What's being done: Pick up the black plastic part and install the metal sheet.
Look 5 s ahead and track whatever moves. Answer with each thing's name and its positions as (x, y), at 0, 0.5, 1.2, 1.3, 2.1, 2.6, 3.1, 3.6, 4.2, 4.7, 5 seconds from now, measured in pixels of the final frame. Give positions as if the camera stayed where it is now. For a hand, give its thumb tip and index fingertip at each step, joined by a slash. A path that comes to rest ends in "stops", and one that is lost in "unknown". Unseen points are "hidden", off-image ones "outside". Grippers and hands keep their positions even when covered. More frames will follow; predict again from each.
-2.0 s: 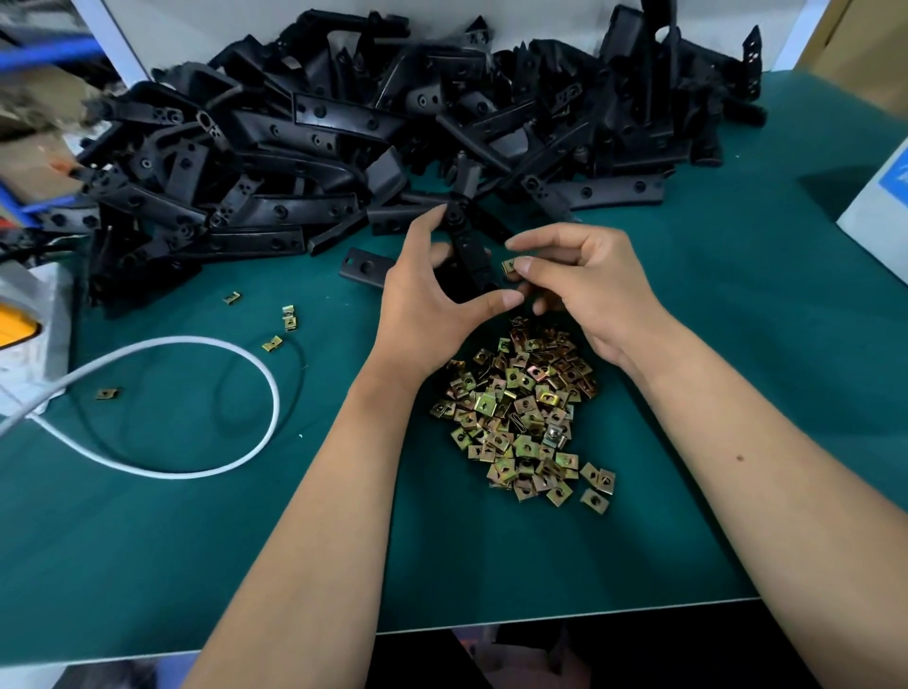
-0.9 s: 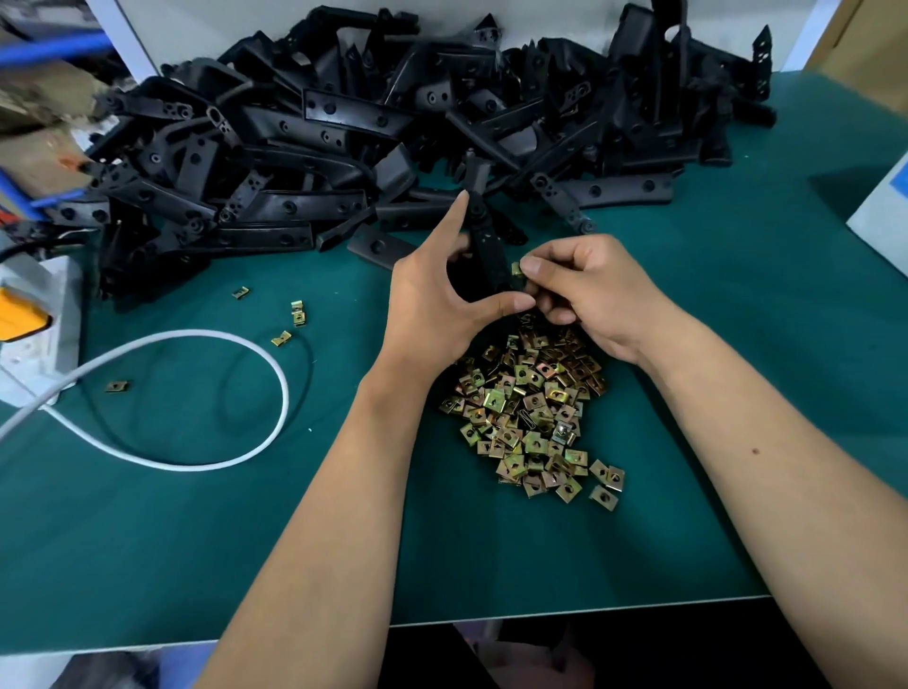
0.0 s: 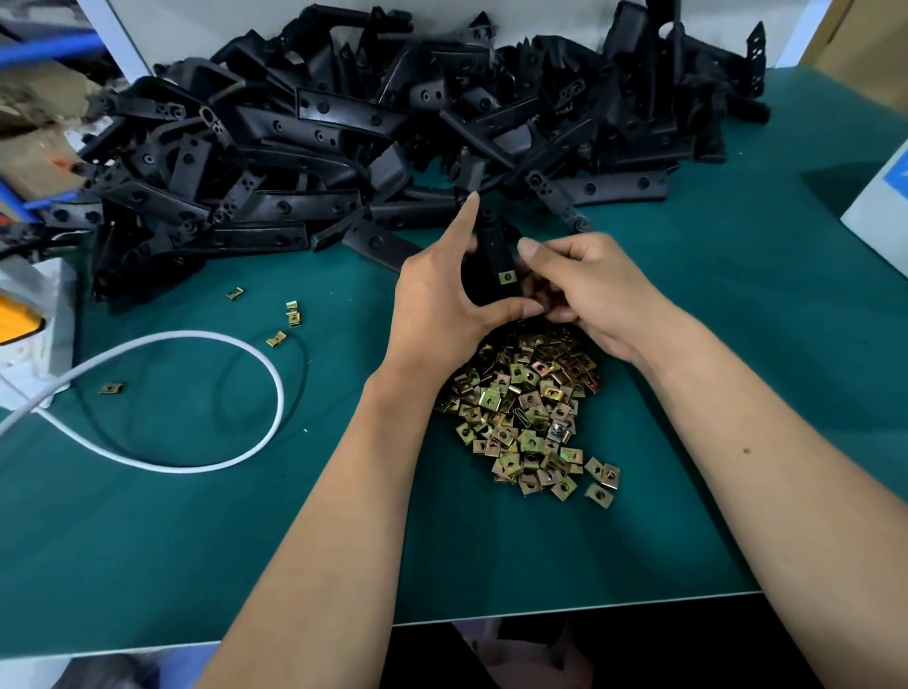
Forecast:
black angled plastic bracket: (487, 264) (391, 200) (452, 260) (453, 261) (473, 267) (469, 265) (471, 267) (474, 271) (474, 269) (418, 236) (281, 216)
small brass metal clip: (506, 277) (397, 304) (212, 350) stops
small brass metal clip: hidden hidden (513, 305) (516, 290) (512, 274) (509, 263) (509, 266) (502, 277) (494, 279) (481, 283) (398, 313)
left hand: (538, 301)/(466, 195) (467, 190)/(304, 135) (509, 272)/(414, 197) (508, 274)/(414, 199) (524, 295)/(449, 203) (520, 293)/(442, 195) (521, 294)/(444, 192) (526, 302)/(452, 192) (525, 302)/(454, 190) (480, 244)/(362, 162) (344, 192)/(180, 182)
right hand: (519, 249)/(517, 282) (464, 276)/(455, 256) (512, 303)/(512, 293) (515, 291)/(516, 284) (516, 248)/(514, 249) (509, 259)/(512, 257) (512, 266)/(507, 268) (505, 277)/(503, 273) (500, 270)/(499, 274) (479, 279)/(481, 280) (362, 298)/(352, 296)

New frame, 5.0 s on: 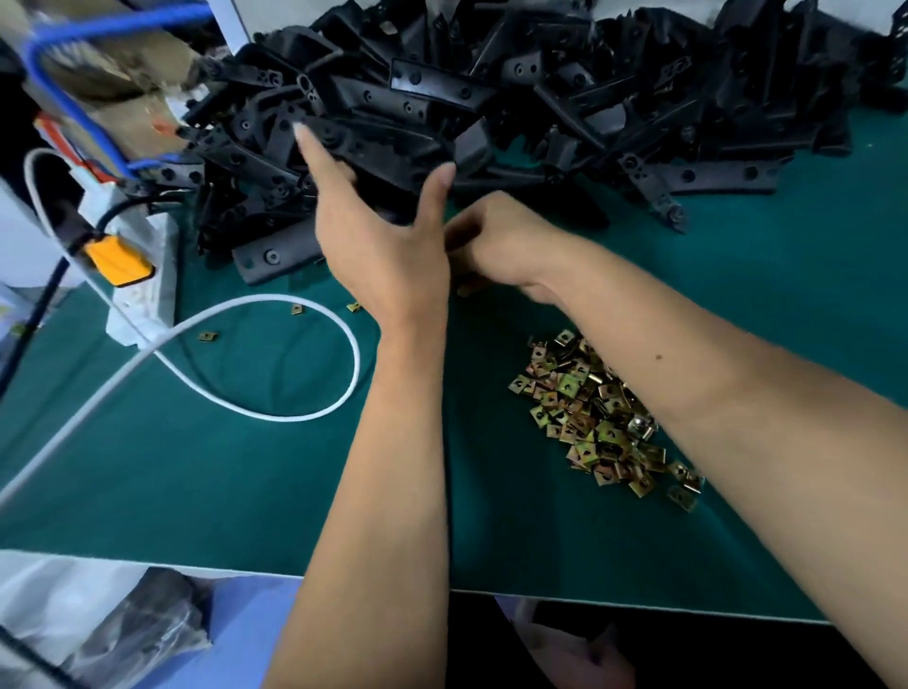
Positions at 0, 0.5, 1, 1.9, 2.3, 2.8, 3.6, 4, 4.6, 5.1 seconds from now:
black angled plastic bracket: (380, 182) (446, 197) (531, 236) (566, 251) (566, 251) (570, 252) (574, 259) (572, 249) (577, 258) (576, 259)
small brass metal clip: (479, 288) (341, 325) stops
small brass metal clip: hidden hidden (572, 312) (610, 254) (614, 248) (608, 256) (599, 268) (596, 258) (607, 261) (608, 263)
left hand: (443, 162)/(292, 143) (505, 187)/(375, 141) (589, 241)/(496, 170) (613, 287)/(544, 179) (618, 286)/(547, 177) (624, 290)/(553, 175) (635, 298)/(565, 173) (628, 287)/(553, 168) (634, 300)/(564, 173) (623, 302)/(562, 177)
right hand: (443, 271)/(432, 269) (506, 250)/(502, 256) (568, 315)/(566, 299) (616, 261)/(607, 238) (615, 252)/(603, 238) (610, 246)/(606, 260) (594, 250)/(594, 272) (600, 254)/(601, 267) (602, 259)/(603, 266) (602, 263)/(610, 274)

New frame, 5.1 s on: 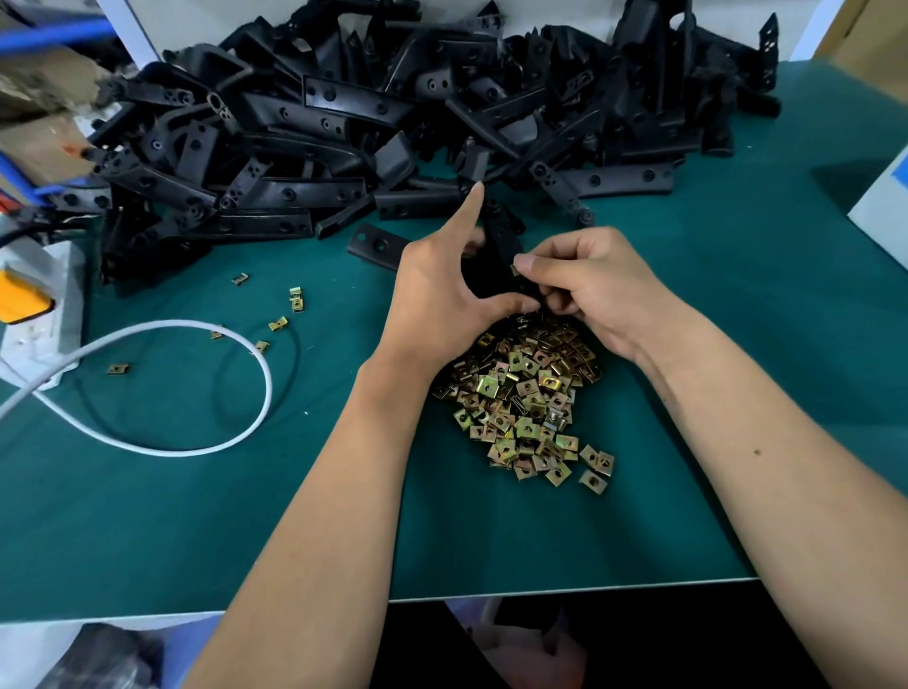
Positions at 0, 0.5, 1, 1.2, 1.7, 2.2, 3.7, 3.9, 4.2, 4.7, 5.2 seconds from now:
black angled plastic bracket: (490, 264) (452, 251) (477, 259) (478, 259) (321, 193) (361, 203) (477, 255) (478, 256) (482, 256) (484, 256) (488, 262)
small brass metal clip: (515, 267) (512, 264) (517, 257) (517, 259) (410, 269) hidden (252, 283) stops
small brass metal clip: hidden hidden hidden hidden hidden hidden (521, 247) (519, 251) (520, 252) (516, 258) (509, 265)
left hand: (536, 302)/(470, 187) (499, 278)/(420, 173) (519, 293)/(455, 176) (521, 294)/(457, 179) (372, 191)/(212, 156) (412, 201)/(263, 144) (518, 283)/(449, 179) (515, 285)/(449, 181) (519, 289)/(455, 182) (524, 291)/(457, 181) (531, 294)/(463, 178)
right hand: (514, 267)/(522, 276) (519, 256)/(517, 260) (523, 251)/(521, 262) (520, 252)/(517, 263) (411, 267)/(413, 267) (439, 247)/(431, 252) (526, 250)/(524, 235) (526, 248)/(519, 244) (525, 243)/(521, 255) (519, 249)/(518, 263) (510, 251)/(515, 271)

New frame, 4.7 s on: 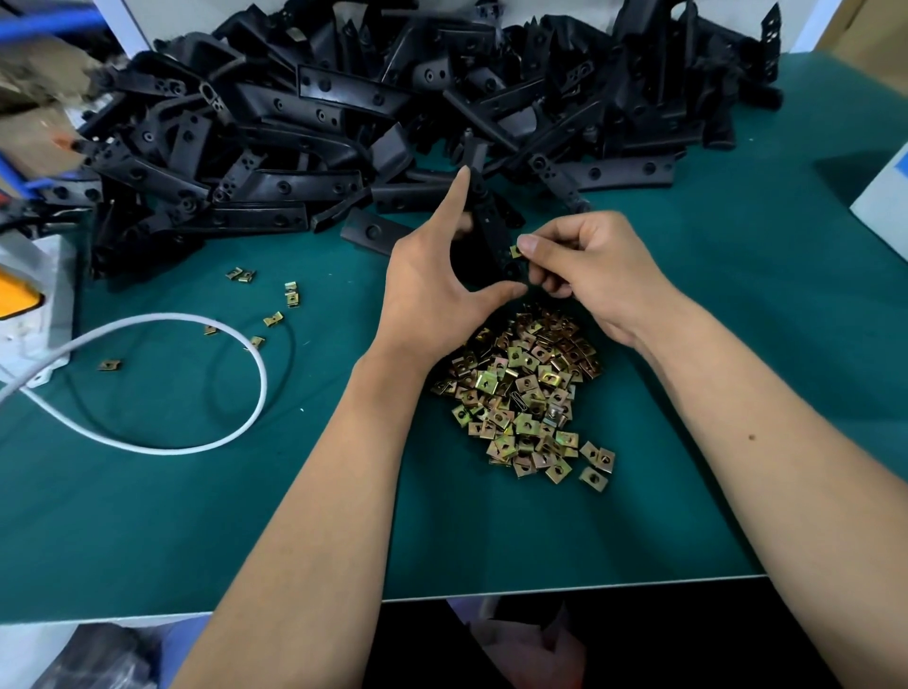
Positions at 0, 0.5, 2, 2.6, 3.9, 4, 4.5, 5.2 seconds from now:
black angled plastic bracket: (482, 250) (487, 256) (431, 235) (440, 236) (467, 260) (470, 263) (468, 258) (478, 259)
small brass metal clip: (515, 251) (508, 259) (454, 224) (462, 229) hidden hidden hidden hidden
small brass metal clip: hidden hidden (486, 344) (521, 273) (510, 252) (511, 256) (505, 243) (511, 246)
left hand: (523, 286)/(455, 173) (530, 288)/(460, 170) (480, 239)/(373, 170) (490, 245)/(388, 175) (515, 261)/(500, 249) (514, 265)/(501, 257) (503, 254)/(490, 257) (511, 256)/(492, 257)
right hand: (518, 243)/(517, 257) (509, 245)/(514, 265) (480, 345)/(483, 339) (516, 259)/(518, 263) (513, 246)/(515, 246) (514, 252)/(516, 250) (512, 233)/(516, 238) (519, 234)/(523, 258)

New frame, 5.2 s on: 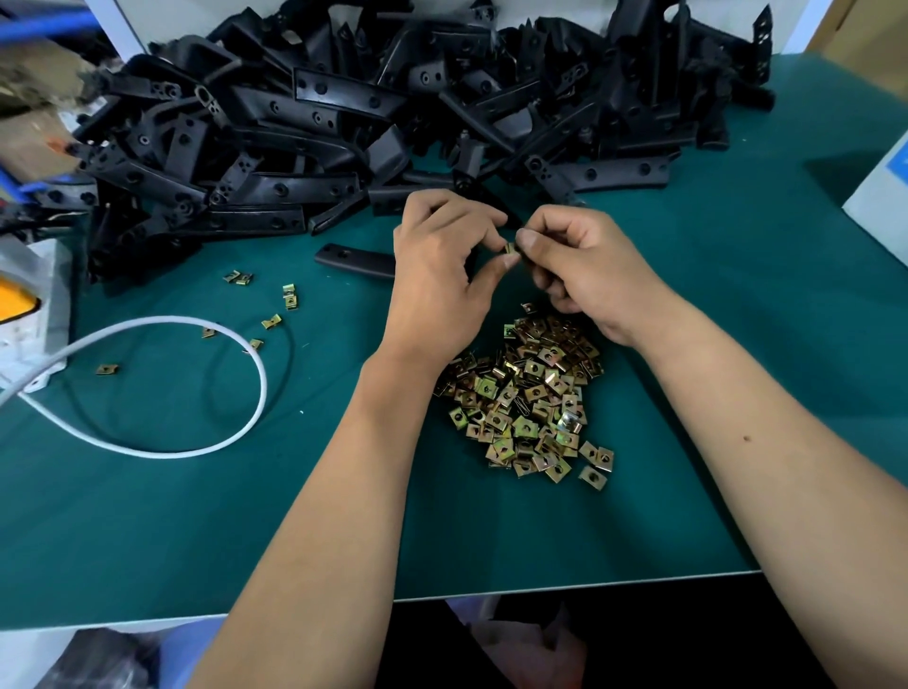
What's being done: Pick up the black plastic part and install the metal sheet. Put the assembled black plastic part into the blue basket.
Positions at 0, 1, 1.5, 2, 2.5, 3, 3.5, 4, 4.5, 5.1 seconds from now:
black angled plastic bracket: (477, 260) (400, 267) (468, 255) (441, 247) (489, 258) (497, 264) (505, 265) (510, 260) (484, 242) outside
small brass metal clip: hidden hidden hidden (461, 239) (510, 265) (523, 271) (530, 273) (531, 265) (500, 249) hidden
small brass metal clip: (509, 247) (515, 238) (543, 211) (531, 234) (525, 236) (534, 226) (528, 232) (525, 225) (484, 210) hidden
left hand: (509, 257)/(491, 258) (511, 248)/(494, 256) (482, 231)/(471, 255) (486, 231)/(407, 204) (538, 295)/(479, 202) (548, 301)/(493, 198) (554, 302)/(496, 196) (559, 289)/(489, 191) (529, 269)/(440, 188) outside
right hand: (517, 235)/(522, 258) (521, 221)/(520, 247) (554, 198)/(550, 218) (538, 229)/(527, 236) (531, 227)/(526, 231) (539, 216)/(538, 222) (536, 217)/(554, 203) (543, 205)/(548, 208) (520, 218)/(508, 253) outside

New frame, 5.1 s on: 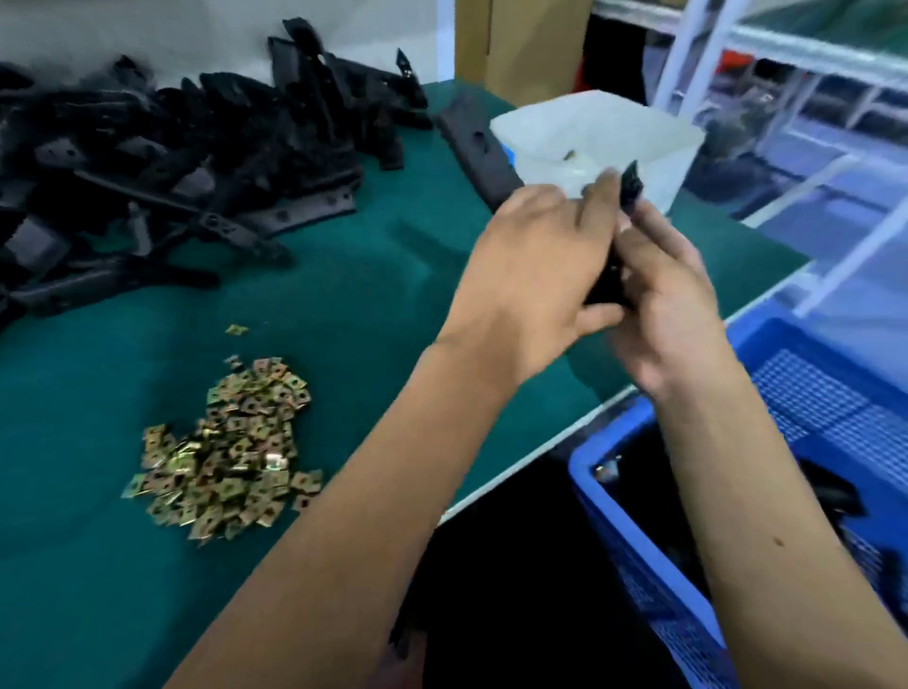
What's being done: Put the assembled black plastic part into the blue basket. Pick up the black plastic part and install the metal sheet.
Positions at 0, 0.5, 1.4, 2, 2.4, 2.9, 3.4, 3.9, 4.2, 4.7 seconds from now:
black angled plastic bracket: (603, 256) (831, 480) hidden hidden hidden hidden hidden hidden hidden hidden
small brass metal clip: (236, 330) (236, 330) (236, 330) (232, 330) (230, 330) (227, 331) (207, 322) (192, 323) (193, 314) (178, 311)
black angled plastic bracket: (92, 281) (92, 281) (92, 281) (116, 274) (112, 203) (68, 309) (52, 334) (56, 330) (77, 317) (99, 317)
left hand: (614, 301)/(597, 160) (800, 534)/(818, 477) (563, 255)/(557, 262) (40, 315)/(57, 321) (68, 292)/(98, 310) (78, 302)/(75, 298) (95, 318)/(93, 312) (101, 308)/(75, 304) (109, 307)/(102, 298) (117, 317)/(88, 307)
right hand: (601, 223)/(591, 204) (850, 476)/(825, 467) (553, 262)/(556, 264) (137, 314)/(112, 244) (95, 228)/(118, 209) (216, 326)/(223, 320) (208, 319)/(185, 308) (192, 324)/(172, 314) (189, 315)/(175, 295) (188, 318)/(166, 306)

